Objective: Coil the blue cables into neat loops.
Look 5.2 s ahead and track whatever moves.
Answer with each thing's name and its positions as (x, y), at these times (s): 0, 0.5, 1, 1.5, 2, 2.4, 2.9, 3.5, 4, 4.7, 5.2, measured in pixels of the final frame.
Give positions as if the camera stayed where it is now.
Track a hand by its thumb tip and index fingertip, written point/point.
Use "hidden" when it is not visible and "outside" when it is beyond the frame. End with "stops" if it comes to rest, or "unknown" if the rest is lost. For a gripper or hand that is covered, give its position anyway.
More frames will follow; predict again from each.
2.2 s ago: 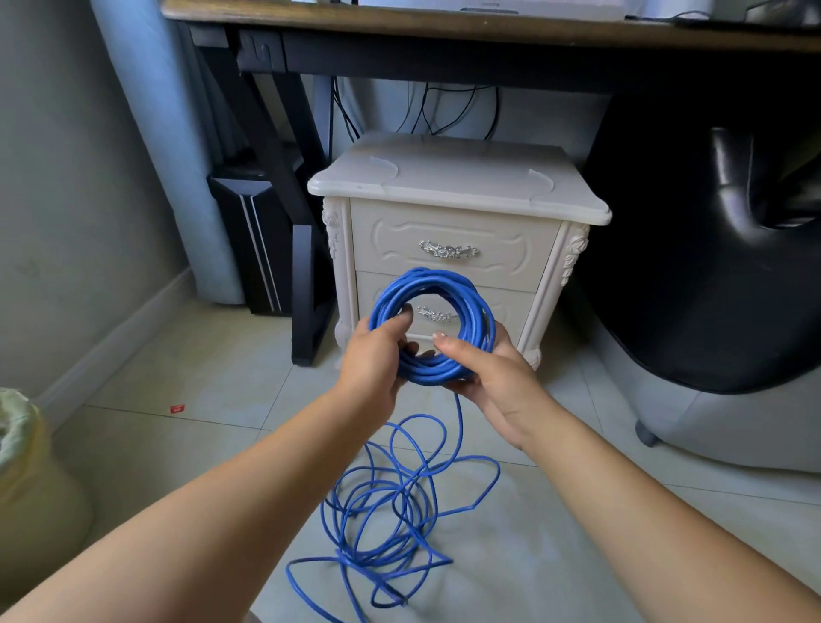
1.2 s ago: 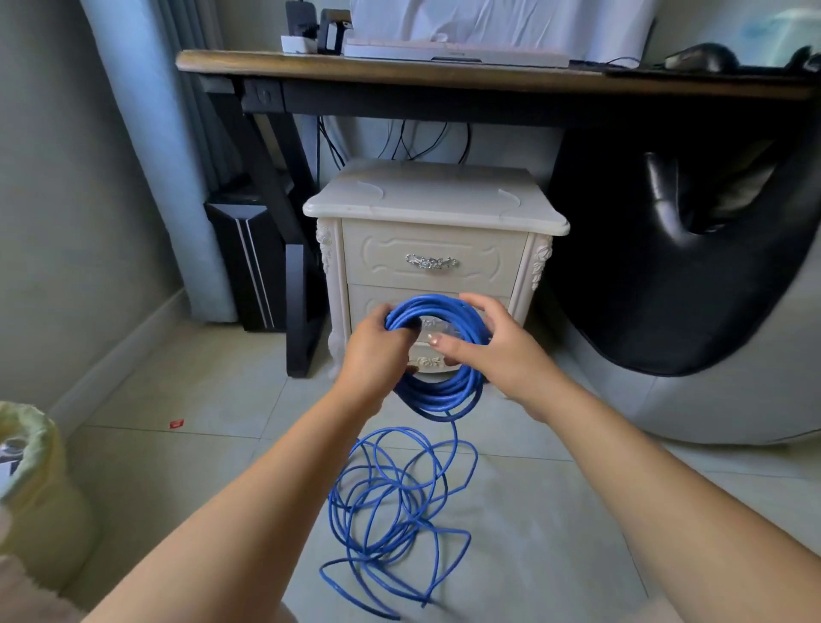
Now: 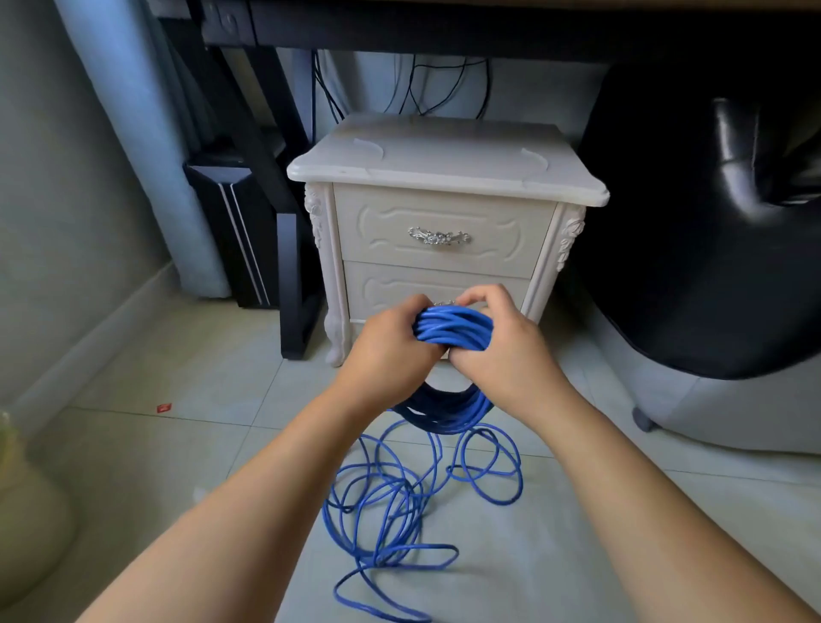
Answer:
blue ethernet cable: (445, 406) (428, 367) (458, 383) (446, 386) (445, 384) (463, 397) (451, 398) (446, 368) (463, 389) (453, 370) (460, 368)
left hand: (437, 334)/(436, 330) (411, 301)/(412, 310) (455, 340)/(442, 263) (432, 316)/(427, 313) (421, 319)/(421, 323) (458, 350)/(452, 286) (429, 335)/(440, 320) (430, 312)/(426, 311) (474, 366)/(444, 288) (426, 303)/(424, 306) (450, 318)/(432, 306)
right hand: (450, 345)/(454, 308) (431, 342)/(454, 329) (485, 346)/(478, 322) (449, 324)/(457, 292) (437, 345)/(461, 310) (488, 350)/(472, 318) (456, 346)/(469, 293) (453, 333)/(474, 311) (486, 337)/(489, 300) (453, 319)/(474, 294) (477, 335)/(491, 291)

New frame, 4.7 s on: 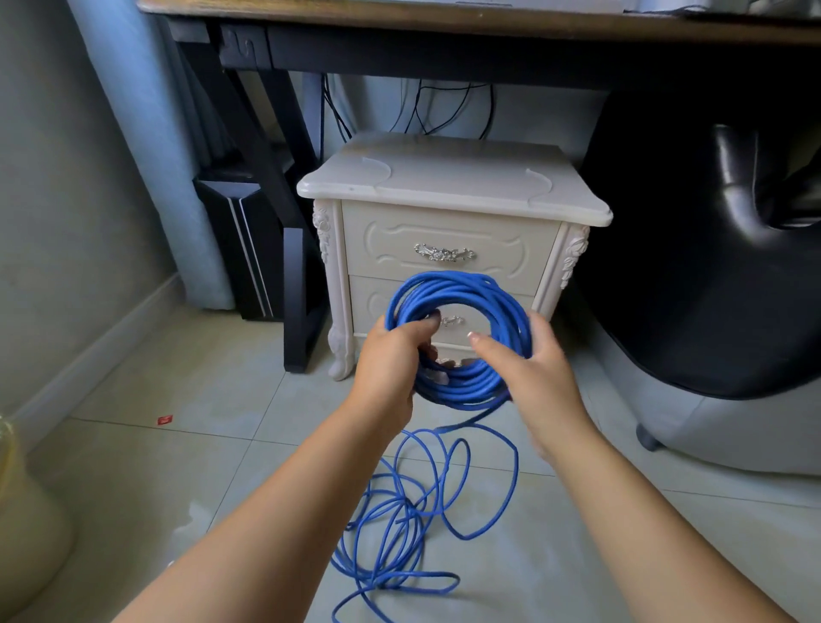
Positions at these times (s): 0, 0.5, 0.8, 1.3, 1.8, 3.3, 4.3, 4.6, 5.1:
blue ethernet cable: (462, 388) (468, 386) (462, 413) (453, 400) (465, 392) (444, 400) (460, 436) (482, 432) (482, 421)
left hand: (435, 320)/(433, 324) (459, 336)/(440, 323) (455, 375)/(462, 298) (432, 322)/(432, 327) (455, 338)/(452, 349) (426, 344)/(415, 332) (442, 346)/(437, 340) (464, 327)/(468, 342) (412, 296)/(479, 349)
right hand: (463, 337)/(483, 312) (485, 353)/(499, 310) (493, 370)/(459, 317) (462, 329)/(470, 319) (472, 359)/(487, 340) (449, 360)/(472, 353) (464, 356)/(458, 348) (509, 373)/(507, 359) (506, 388)/(502, 368)

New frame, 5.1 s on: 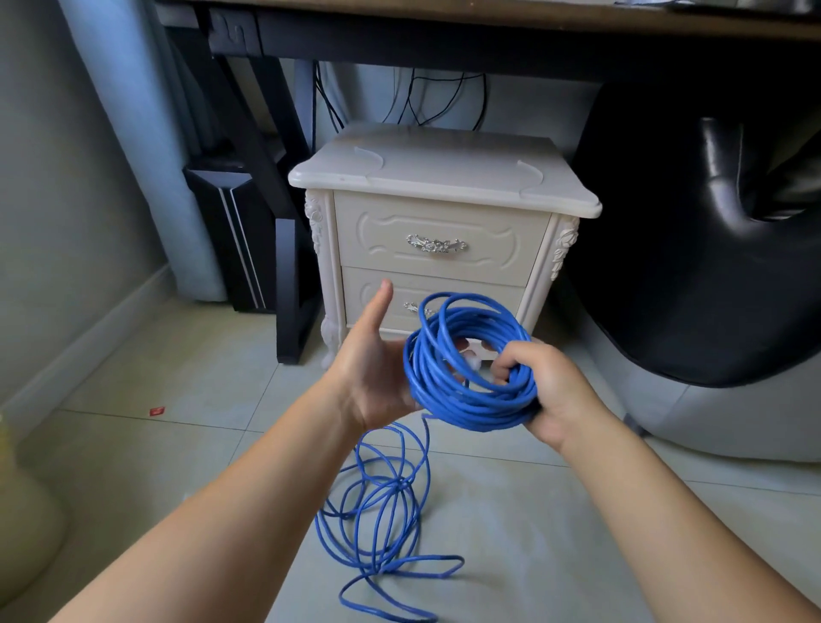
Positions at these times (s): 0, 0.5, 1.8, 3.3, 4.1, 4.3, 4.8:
blue ethernet cable: (471, 406) (449, 428) (429, 393) (424, 370) (453, 423) (445, 423) (431, 387)
left hand: (402, 283)/(468, 336) (423, 359)/(455, 315) (398, 323)/(415, 280) (399, 303)/(400, 295) (452, 388)/(468, 315) (438, 367)/(444, 345) (420, 324)/(413, 315)
right hand: (495, 374)/(490, 355) (512, 304)/(478, 322) (443, 344)/(434, 343) (426, 345)/(441, 323) (472, 379)/(452, 349) (455, 375)/(453, 329) (438, 359)/(458, 325)

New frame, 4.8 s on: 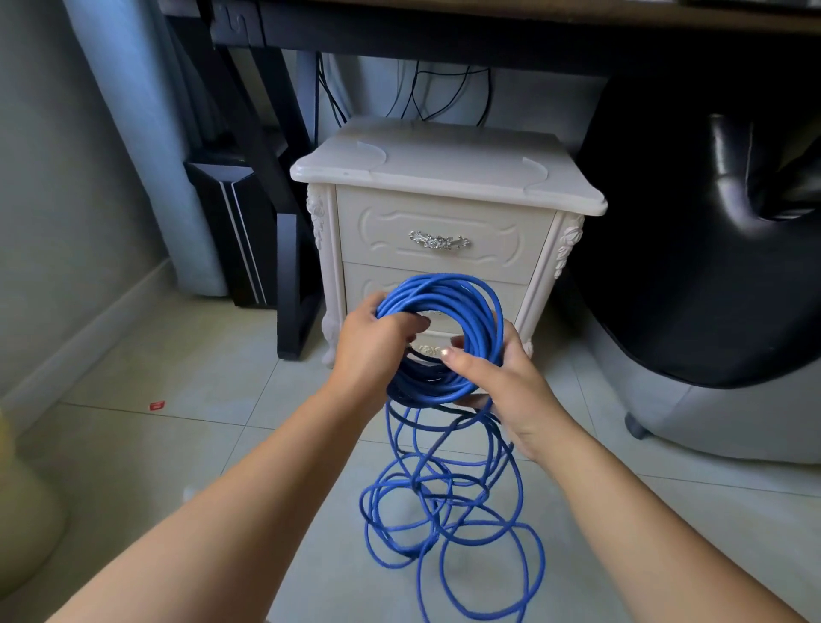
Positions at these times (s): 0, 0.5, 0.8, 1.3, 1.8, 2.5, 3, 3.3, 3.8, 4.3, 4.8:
blue ethernet cable: (434, 385) (480, 386) (501, 370) (521, 359) (517, 387) (467, 443) (429, 437) (413, 384) (426, 413) (432, 402) (409, 370)
left hand: (423, 322)/(416, 312) (480, 374)/(469, 335) (474, 415)/(475, 386) (454, 347)/(466, 408) (418, 342)/(432, 341) (467, 387)/(463, 319) (435, 377)/(450, 346) (393, 328)/(403, 294) (415, 348)/(439, 309) (415, 332)/(426, 298) (385, 312)/(382, 298)
right hand: (441, 357)/(461, 323) (491, 345)/(501, 330) (506, 343)/(510, 343) (523, 337)/(535, 334) (543, 350)/(553, 331) (486, 388)/(485, 369) (435, 380)/(433, 344) (522, 331)/(521, 343) (419, 375)/(432, 320) (443, 366)/(441, 324) (488, 338)/(471, 340)

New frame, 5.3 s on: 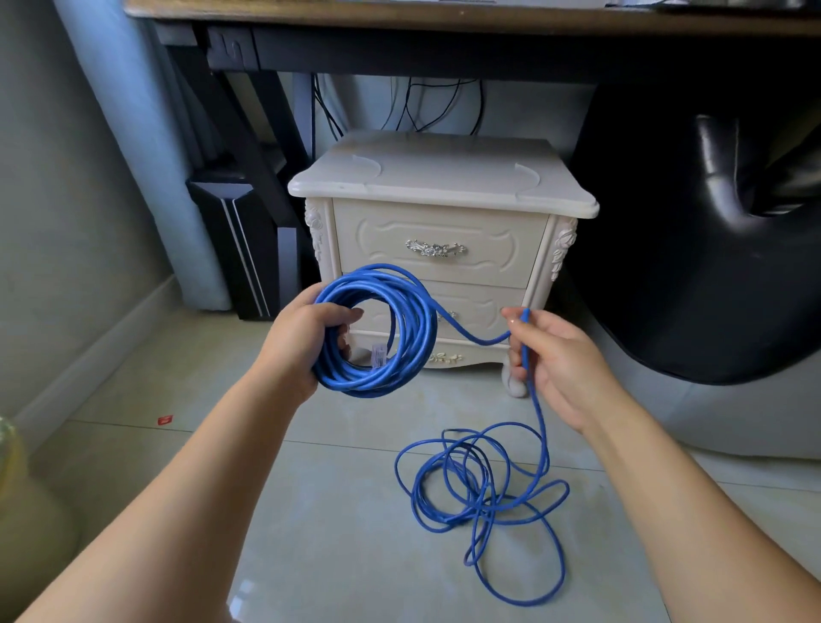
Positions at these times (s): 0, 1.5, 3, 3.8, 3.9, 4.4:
blue ethernet cable: (385, 376) (495, 357) (423, 397) (410, 411) (413, 409) (456, 401)
left hand: (355, 322)/(362, 298) (447, 332)/(462, 333) (407, 406)/(414, 374) (383, 349)/(394, 328) (381, 347)/(393, 328) (427, 363)/(428, 336)
right hand: (506, 323)/(496, 317) (498, 335)/(473, 317) (486, 335)/(504, 347) (470, 318)/(448, 298) (440, 325)/(442, 291) (472, 340)/(478, 325)

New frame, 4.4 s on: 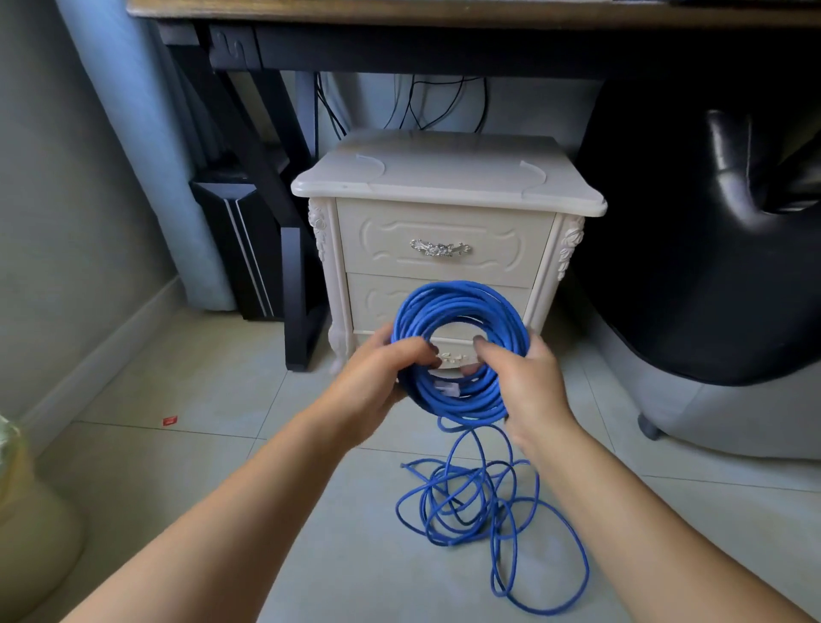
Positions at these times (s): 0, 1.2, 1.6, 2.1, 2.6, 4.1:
blue ethernet cable: (463, 405) (435, 399) (456, 412) (451, 436) (439, 414) (445, 413)
left hand: (433, 366)/(434, 338) (410, 344)/(406, 327) (446, 373)/(438, 290) (445, 372)/(444, 350) (413, 339)/(410, 338) (424, 338)/(420, 322)
right hand: (479, 342)/(485, 326) (434, 366)/(452, 340) (470, 370)/(467, 344) (453, 386)/(450, 326) (451, 367)/(467, 309) (445, 366)/(455, 345)

